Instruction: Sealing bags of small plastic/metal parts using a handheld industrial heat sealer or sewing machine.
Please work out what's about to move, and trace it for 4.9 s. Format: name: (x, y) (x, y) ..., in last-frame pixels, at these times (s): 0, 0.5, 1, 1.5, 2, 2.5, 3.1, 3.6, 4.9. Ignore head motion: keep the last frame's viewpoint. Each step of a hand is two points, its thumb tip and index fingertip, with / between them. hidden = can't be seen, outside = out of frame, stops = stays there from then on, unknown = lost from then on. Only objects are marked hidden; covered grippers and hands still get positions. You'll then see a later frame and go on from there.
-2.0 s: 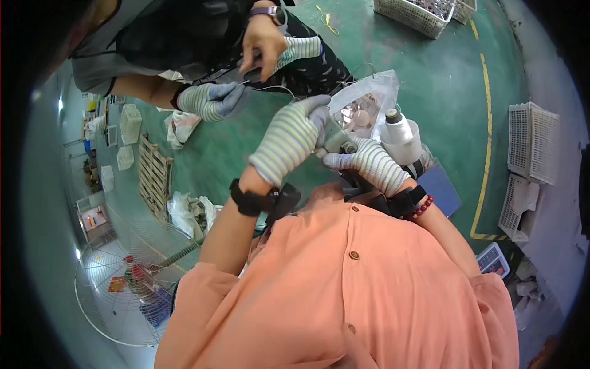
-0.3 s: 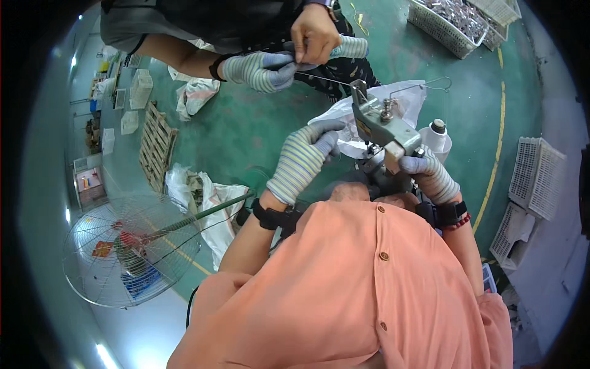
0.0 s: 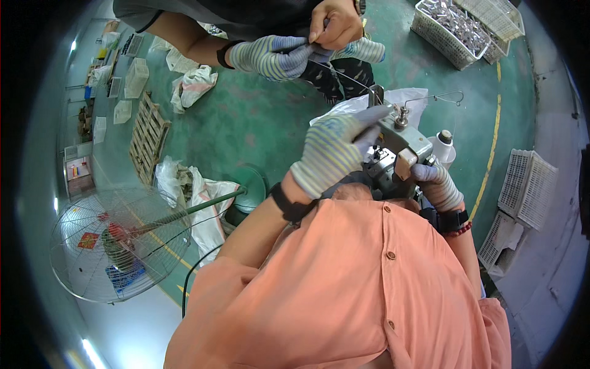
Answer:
left hand: (377, 130)/(385, 110) (380, 120)/(385, 114) (372, 119)/(386, 117) (368, 125)/(383, 120) (363, 131)/(371, 123) (368, 145)/(371, 132) (368, 163)/(369, 149) (346, 122)/(348, 106) (389, 113)/(390, 110)
right hand: (418, 168)/(400, 149) (413, 166)/(397, 152) (409, 167)/(397, 158) (406, 170)/(388, 154) (399, 165)/(390, 163) (400, 166)/(389, 162) (404, 168)/(392, 160) (401, 165)/(392, 158) (399, 163)/(392, 161)

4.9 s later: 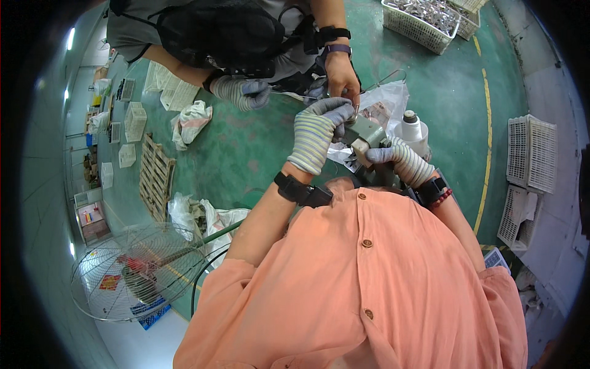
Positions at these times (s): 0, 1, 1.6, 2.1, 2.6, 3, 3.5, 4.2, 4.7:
gray handheld bag sewing machine: (367, 136) (365, 137) (361, 136) (358, 134) (378, 142) (392, 143) (402, 140) (429, 110) (459, 28)
left hand: (349, 109)/(351, 106) (340, 137)/(339, 131) (339, 154)/(340, 149) (338, 161)/(339, 156) (339, 158)/(340, 151) (343, 168)/(346, 163) (335, 169)/(335, 165) (364, 179)/(367, 156) (360, 177)/(365, 133)
right hand: (368, 153)/(365, 153) (361, 149)/(357, 150) (357, 147)/(353, 150) (357, 150)/(353, 152) (390, 164)/(371, 141) (407, 168)/(388, 134) (405, 174)/(400, 150) (440, 142)/(437, 130) (575, 265)/(514, 73)

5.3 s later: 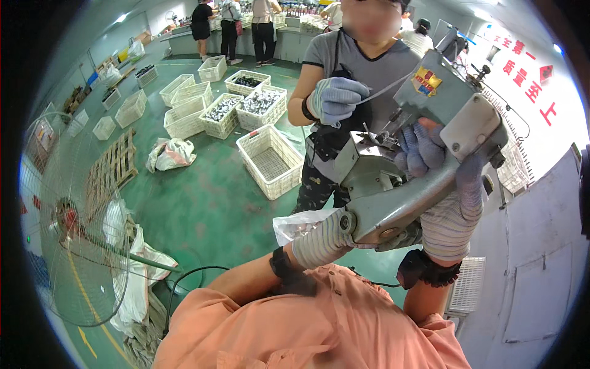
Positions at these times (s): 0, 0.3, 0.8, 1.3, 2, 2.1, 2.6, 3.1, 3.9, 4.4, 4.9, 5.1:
gray handheld bag sewing machine: (431, 152) (431, 148) (428, 153) (431, 153) (428, 151) (428, 151) (428, 154) (428, 156) (428, 162) (427, 164) stops
left hand: (357, 243)/(365, 223) (343, 240)/(348, 226) (347, 241)/(352, 223) (341, 232)/(350, 217) (345, 237)/(347, 219) (340, 236)/(342, 222) (344, 239)/(346, 226) (344, 239)/(345, 225) (342, 242)/(346, 228) (344, 247)/(347, 230) (343, 248)/(344, 234) (347, 253)/(349, 240)
right hand: (477, 160)/(433, 124) (481, 158)/(425, 116) (477, 158)/(428, 126) (494, 169)/(436, 144) (490, 177)/(421, 145) (491, 175)/(422, 143) (489, 182)/(416, 146) (489, 175)/(418, 142) (483, 191)/(420, 153) (481, 192)/(422, 154) (480, 193)/(417, 158) (479, 195)/(415, 156)

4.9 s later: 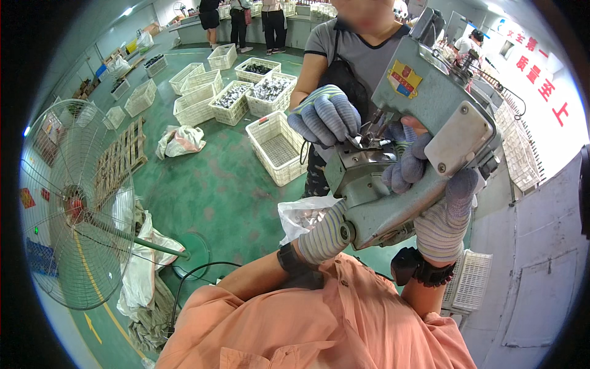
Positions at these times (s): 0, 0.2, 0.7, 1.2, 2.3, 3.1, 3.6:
gray handheld bag sewing machine: (426, 150) (425, 151) (424, 152) (425, 158) (427, 165) (406, 159) (399, 158)
left hand: (342, 234)/(344, 219) (347, 239)/(350, 227) (338, 235)/(343, 222) (340, 240)/(343, 227) (350, 247)/(354, 240) (338, 239)/(342, 220) (324, 237)/(327, 227)
right hand: (477, 178)/(412, 140) (476, 180)/(410, 138) (480, 177)/(414, 137) (477, 179)/(413, 140) (472, 174)/(423, 163) (442, 157)/(404, 149) (430, 151)/(395, 152)

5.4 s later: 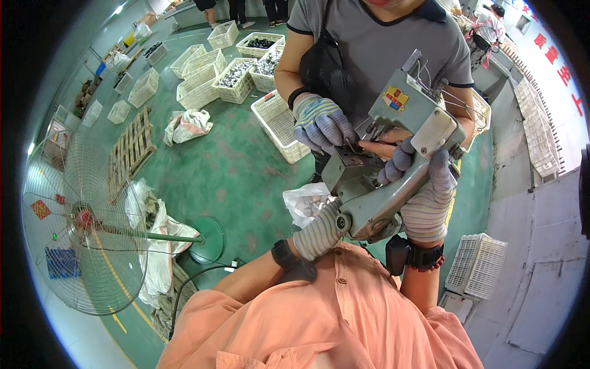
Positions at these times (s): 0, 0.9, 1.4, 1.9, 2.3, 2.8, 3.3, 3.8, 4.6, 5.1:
gray handheld bag sewing machine: (410, 155) (406, 156) (407, 158) (410, 165) (414, 170) (413, 177) (402, 187) (407, 201) (417, 212) (408, 213)
white woven bag of metal parts: (308, 203) (308, 203) (308, 203) (308, 203) (308, 203) (308, 203) (308, 203) (345, 195) (333, 193) (332, 189)
left hand: (331, 230)/(332, 217) (340, 227)/(343, 213) (344, 226)/(345, 209) (337, 237)/(340, 224) (344, 237)/(348, 223) (351, 218)/(361, 211) (317, 224)/(315, 218) (341, 218)/(342, 209) (295, 196)/(292, 191) (348, 203)/(351, 189)
right hand: (449, 151)/(407, 147) (446, 148)/(404, 141) (448, 149)/(404, 144) (449, 162)/(408, 153) (451, 174)/(410, 164) (433, 176)/(407, 167) (429, 196)/(410, 186) (434, 210)/(415, 209) (434, 215)/(419, 216) (423, 203)/(409, 209)

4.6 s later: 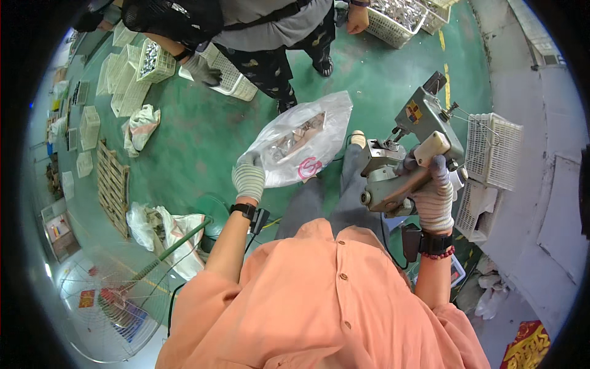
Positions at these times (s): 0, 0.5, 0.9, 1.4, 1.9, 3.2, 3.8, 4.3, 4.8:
gray handheld bag sewing machine: (413, 152) (401, 145) (397, 143) (391, 139) (387, 139) (342, 150) (315, 166) (296, 179) (278, 190)
white woven bag of metal parts: (299, 140) (301, 140) (308, 135) (289, 144) (280, 156) (293, 155) (252, 175) (265, 165) (212, 217)
left hand: (261, 158)/(256, 152) (323, 141)/(320, 123) (344, 162)/(358, 148) (355, 161)/(369, 151) (360, 167)/(372, 152) (295, 194)/(298, 188) (287, 201)/(288, 195) (281, 212)/(284, 200) (286, 230)/(285, 218)
right hand: (439, 160)/(417, 154) (419, 129)/(401, 135) (408, 122)/(394, 131) (396, 120)/(385, 131) (386, 122)/(380, 130) (332, 146)/(334, 147) (308, 156)/(311, 156) (280, 174)/(287, 175) (270, 179)/(276, 180)

